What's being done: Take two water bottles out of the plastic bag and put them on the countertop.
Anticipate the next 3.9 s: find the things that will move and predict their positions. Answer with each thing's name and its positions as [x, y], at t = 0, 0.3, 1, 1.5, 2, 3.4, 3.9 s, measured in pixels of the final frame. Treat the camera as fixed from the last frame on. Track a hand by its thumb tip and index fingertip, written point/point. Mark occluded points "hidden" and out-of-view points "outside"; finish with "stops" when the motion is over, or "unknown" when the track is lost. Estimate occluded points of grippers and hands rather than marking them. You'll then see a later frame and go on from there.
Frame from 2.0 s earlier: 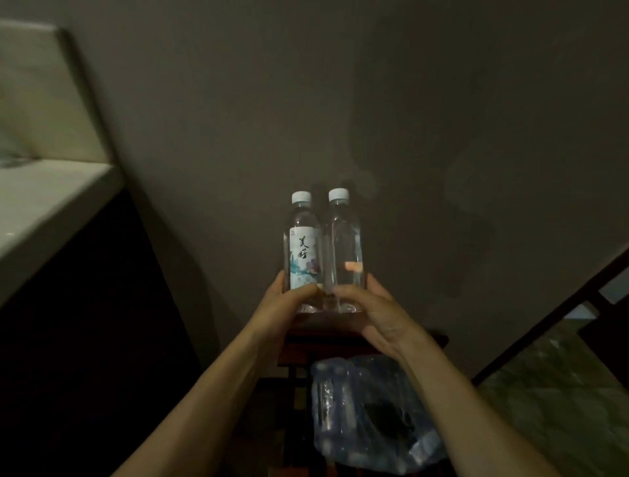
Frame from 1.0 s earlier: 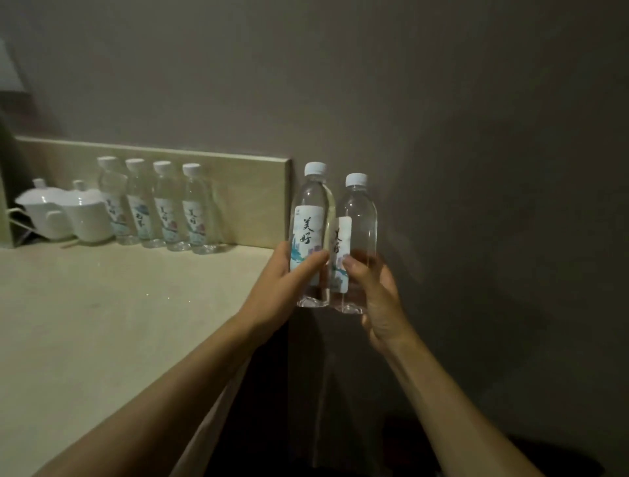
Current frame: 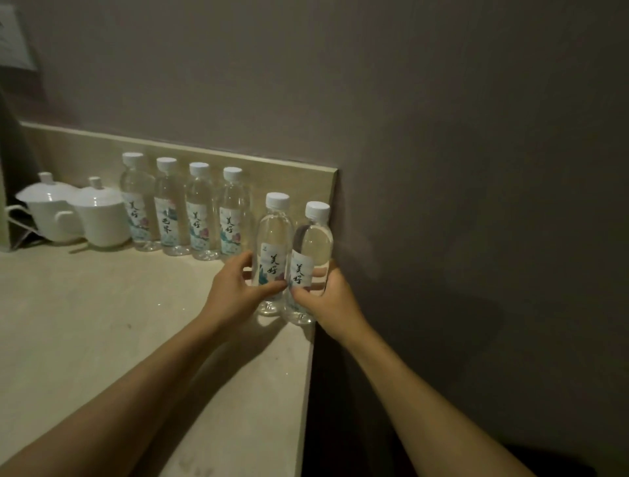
clear water bottle with white cap: [272, 255] [261, 248] [252, 235] [253, 229] [252, 220] [256, 213] [255, 213]
clear water bottle with white cap: [310, 264] [297, 258] [290, 244] [292, 236] [291, 228] [291, 221] [291, 220]
left hand: [285, 285]/[274, 257] [280, 279]/[269, 251] [273, 266]/[256, 250] [272, 259]/[255, 246] [270, 250]/[252, 231] stops
right hand: [288, 289]/[305, 266] [270, 290]/[300, 265] [283, 276]/[309, 273] [279, 266]/[307, 262] [280, 257]/[308, 253] [281, 249]/[304, 243] [280, 249]/[303, 244]

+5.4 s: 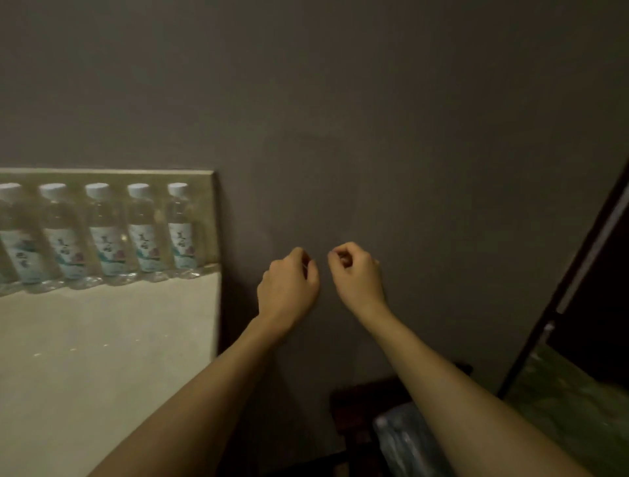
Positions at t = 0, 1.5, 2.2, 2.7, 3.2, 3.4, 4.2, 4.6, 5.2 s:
clear water bottle with white cap: hidden hidden hidden hidden hidden hidden [405, 434] [401, 396] [417, 333]
clear water bottle with white cap: hidden hidden hidden hidden hidden hidden [467, 426] [457, 384] [454, 323]
left hand: [315, 258]/[311, 265] [447, 432]/[450, 440] [411, 459]/[416, 455] [410, 473]/outside [409, 468]/[398, 474] [414, 457]/[407, 472] [405, 418]/[396, 444] [397, 378]/[390, 407] [425, 343]/[423, 352]
right hand: [332, 252]/[331, 256] [472, 447]/[475, 458] [439, 461]/[439, 468] [423, 474]/outside [441, 454]/[454, 450] [441, 454]/[445, 458] [452, 417]/[465, 402] [445, 380]/[459, 370] [467, 321]/[456, 328]

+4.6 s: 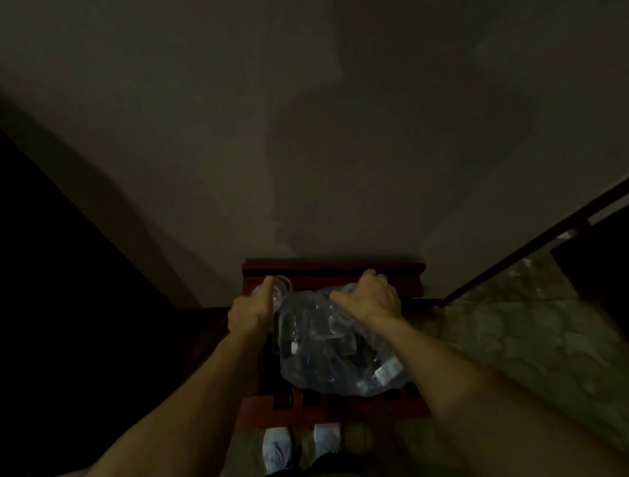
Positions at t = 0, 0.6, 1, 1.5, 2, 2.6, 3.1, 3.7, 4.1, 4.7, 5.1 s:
clear water bottle with white cap: [273, 293] [260, 228] [167, 153] hidden hidden outside outside outside outside outside outside
clear water bottle with white cap: [349, 297] [327, 226] [265, 163] hidden hidden outside outside outside outside outside outside
left hand: [269, 274]/[260, 300] [263, 249]/[269, 258] [212, 239]/[224, 201] unknown
right hand: [329, 291]/[364, 281] [348, 227]/[332, 234] [296, 245]/[284, 204] unknown

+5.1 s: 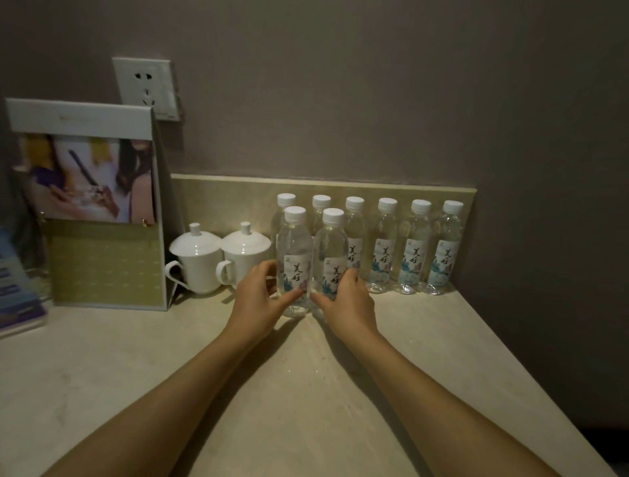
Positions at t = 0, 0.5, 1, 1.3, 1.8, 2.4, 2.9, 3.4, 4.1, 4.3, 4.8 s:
clear water bottle with white cap: [295, 263] [297, 257] [301, 256] [303, 255] [303, 256] [303, 256] [303, 255] [303, 256] [309, 259] [309, 259] hidden
clear water bottle with white cap: [331, 264] [333, 258] [336, 257] [339, 256] [338, 257] [338, 258] [338, 257] [339, 258] [341, 251] [341, 251] hidden
left hand: [302, 288]/[285, 260] [304, 280]/[285, 260] [307, 278]/[288, 259] [309, 276]/[292, 258] [309, 277]/[293, 258] [306, 278]/[293, 257] [306, 278]/[292, 257] [309, 277]/[292, 258] [403, 256]/[393, 243] [514, 286]/[498, 271] outside
right hand: [312, 290]/[342, 269] [314, 283]/[346, 264] [317, 282]/[348, 264] [320, 280]/[350, 262] [322, 282]/[347, 264] [321, 282]/[345, 268] [319, 283]/[347, 266] [323, 286]/[347, 271] [447, 271]/[448, 264] [583, 306]/[580, 298] outside

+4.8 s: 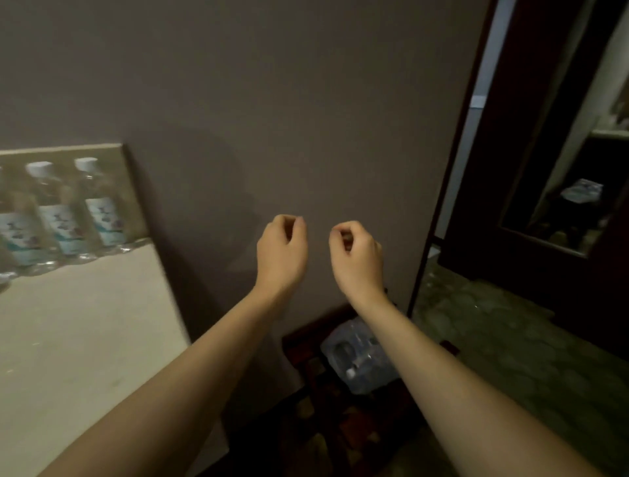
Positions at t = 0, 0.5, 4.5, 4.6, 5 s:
clear water bottle with white cap: hidden hidden hidden [387, 343] [386, 321]
left hand: [298, 216]/[304, 222] [384, 234]/[387, 244] unknown
right hand: [335, 229]/[331, 231] [395, 251]/[392, 252] [394, 324]/[385, 314] [393, 323]/[384, 314] [389, 315]/[385, 308]

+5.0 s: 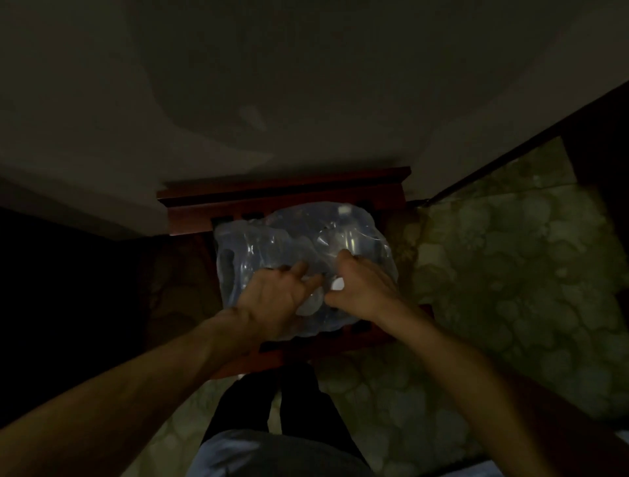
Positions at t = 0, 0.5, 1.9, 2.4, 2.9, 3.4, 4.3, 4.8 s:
clear water bottle with white cap: [305, 298] [294, 255] hidden hidden hidden hidden hidden hidden
clear water bottle with white cap: [336, 290] [341, 263] hidden hidden hidden hidden hidden hidden
left hand: [321, 311]/[328, 262] [323, 253]/[273, 211] unknown
right hand: [320, 288]/[333, 259] [312, 255]/[335, 238] unknown

